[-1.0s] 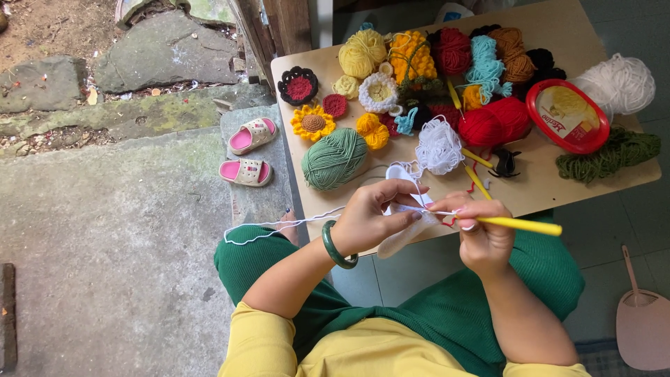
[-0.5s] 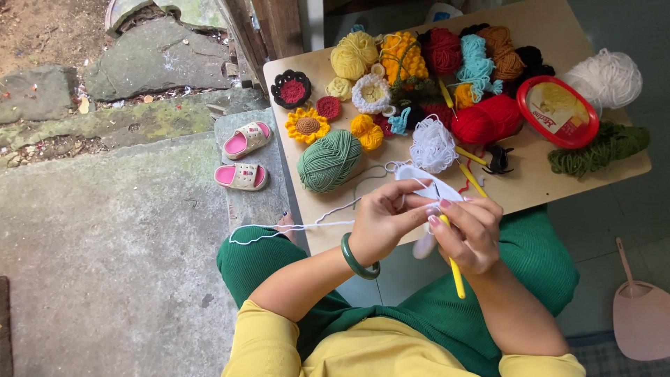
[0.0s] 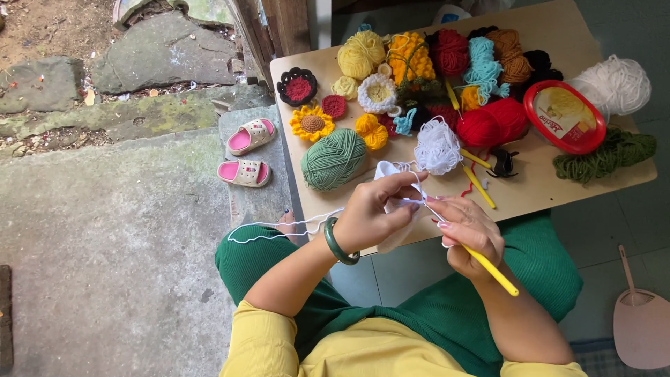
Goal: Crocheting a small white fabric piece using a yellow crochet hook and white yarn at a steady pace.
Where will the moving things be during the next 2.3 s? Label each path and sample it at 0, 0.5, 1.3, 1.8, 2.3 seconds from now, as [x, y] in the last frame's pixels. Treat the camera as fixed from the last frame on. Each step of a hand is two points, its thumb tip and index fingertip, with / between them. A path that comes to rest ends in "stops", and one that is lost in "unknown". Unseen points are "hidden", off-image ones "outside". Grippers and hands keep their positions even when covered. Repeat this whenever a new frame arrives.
yellow crochet hook: [476, 257] [499, 230] [495, 204] [485, 226] [503, 216]
white crocheted fabric piece: [398, 207] [418, 220] [414, 221] [414, 219] [414, 226]
left hand: [417, 208]/[425, 177] [430, 222]/[437, 188] [428, 227]/[441, 191] [426, 221]/[428, 185] [417, 223]/[430, 192]
right hand: [441, 238]/[439, 230] [469, 227]/[459, 216] [478, 213]/[464, 207] [458, 223]/[451, 216] [478, 223]/[468, 216]

